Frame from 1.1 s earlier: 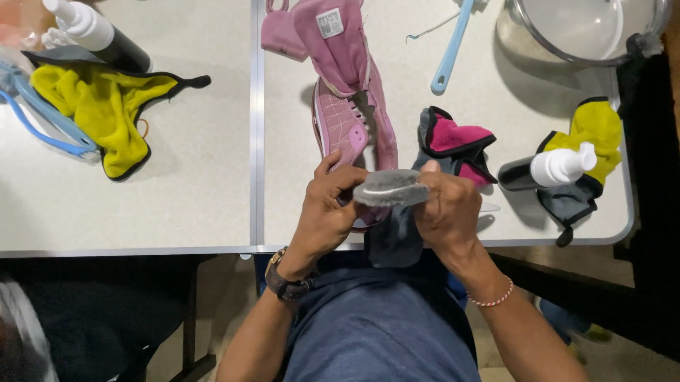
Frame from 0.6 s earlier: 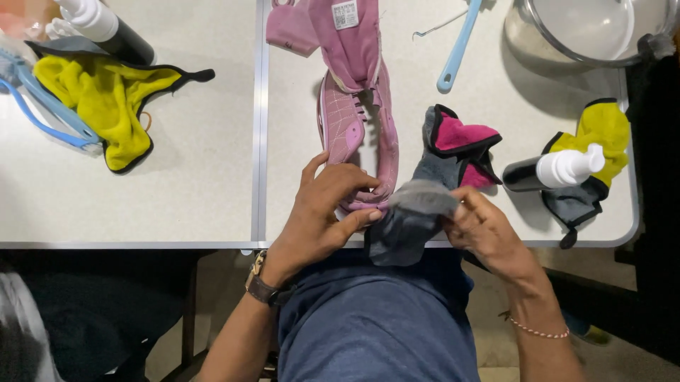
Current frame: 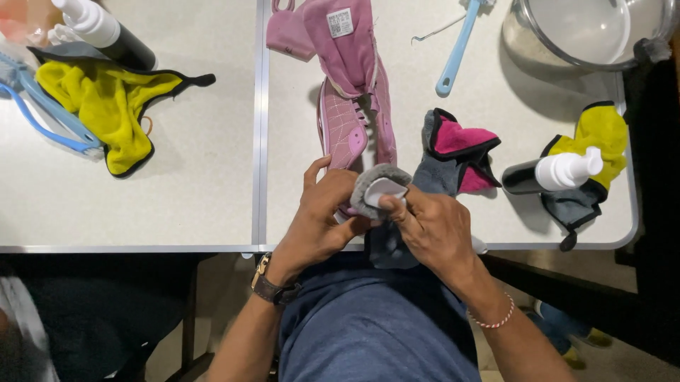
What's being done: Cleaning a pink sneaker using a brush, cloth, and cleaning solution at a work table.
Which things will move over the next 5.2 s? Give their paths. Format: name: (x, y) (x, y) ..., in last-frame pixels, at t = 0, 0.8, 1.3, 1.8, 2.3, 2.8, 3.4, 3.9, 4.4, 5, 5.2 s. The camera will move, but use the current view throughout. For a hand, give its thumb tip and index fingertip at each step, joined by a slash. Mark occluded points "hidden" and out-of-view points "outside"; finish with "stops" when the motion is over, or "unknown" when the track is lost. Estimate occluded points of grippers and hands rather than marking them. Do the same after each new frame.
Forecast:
pink sneaker: (356, 125) (358, 127) (360, 133) (364, 131) (362, 144) (354, 144) (355, 147) (357, 149) (355, 150) (359, 154) (362, 154)
white brush with gray fluffy pad: (398, 202) (409, 208) (449, 182) (454, 185) (461, 192) (429, 191) (423, 162) (424, 169) (431, 181) (425, 179) (417, 185)
left hand: (382, 218)/(374, 194) (383, 220)/(377, 194) (367, 191)/(370, 174) (393, 149)/(396, 136) (414, 140)/(422, 136) (395, 145)/(405, 132) (399, 144)/(404, 136) (401, 138)/(409, 131) (402, 139)/(410, 132) (398, 154)/(414, 152) (402, 161)/(418, 159)
right hand: (387, 190)/(414, 215) (394, 201)/(423, 220) (441, 172)/(450, 204) (450, 178)/(442, 216) (465, 177)/(444, 215) (427, 177)/(432, 219) (417, 151)/(420, 191) (415, 155)/(425, 193) (425, 162)/(430, 194) (415, 170)/(433, 203) (410, 177)/(431, 205)

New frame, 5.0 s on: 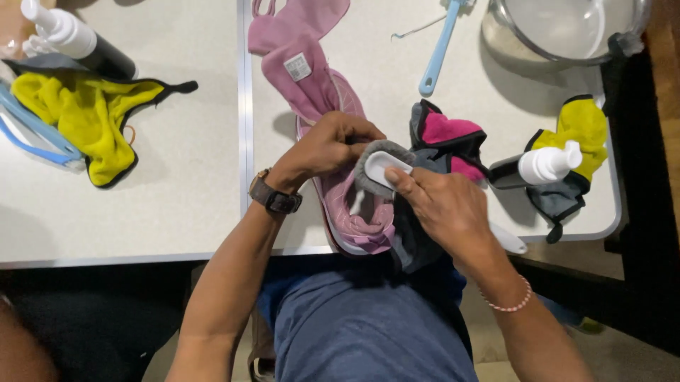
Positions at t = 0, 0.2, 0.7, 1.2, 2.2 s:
white brush with gray fluffy pad: (406, 179) (398, 185) (413, 188) (410, 189) (421, 202)
left hand: (378, 155)/(393, 153) (382, 162)/(397, 160) (389, 163)/(397, 161) (388, 166)/(396, 163) (385, 167)/(392, 162)
right hand: (395, 171)/(415, 202) (390, 178)/(414, 205) (402, 177)/(415, 206) (401, 182)/(418, 207) (416, 191)/(429, 223)

